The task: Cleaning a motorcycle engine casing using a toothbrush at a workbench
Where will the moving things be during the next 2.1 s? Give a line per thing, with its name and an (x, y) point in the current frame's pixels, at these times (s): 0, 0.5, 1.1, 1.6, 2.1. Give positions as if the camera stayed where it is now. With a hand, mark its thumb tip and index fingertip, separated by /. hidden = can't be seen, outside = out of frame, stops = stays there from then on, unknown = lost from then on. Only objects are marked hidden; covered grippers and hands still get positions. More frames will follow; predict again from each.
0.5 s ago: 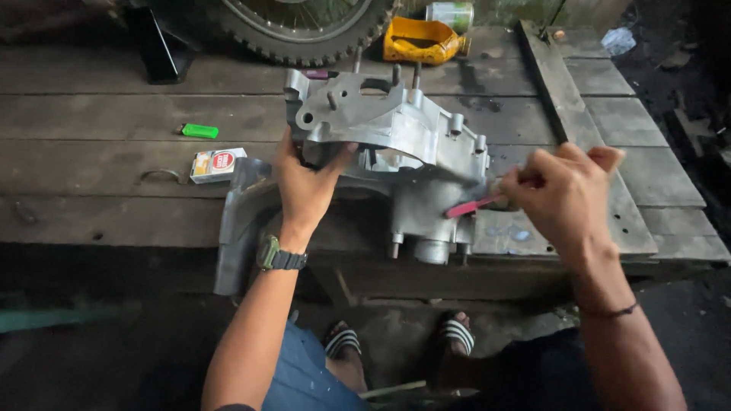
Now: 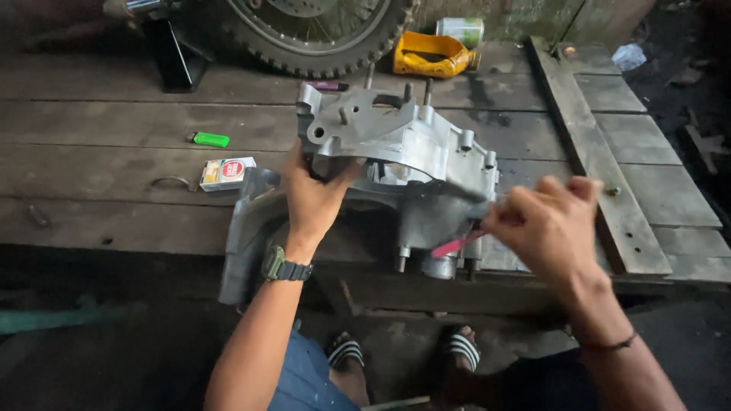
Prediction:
pink toothbrush: (471, 237) (483, 224) (493, 226) (476, 239) (469, 253)
right hand: (492, 206)/(510, 225) (500, 195)/(524, 206) (512, 197)/(539, 211) (493, 210)/(515, 220) (488, 221)/(504, 229)

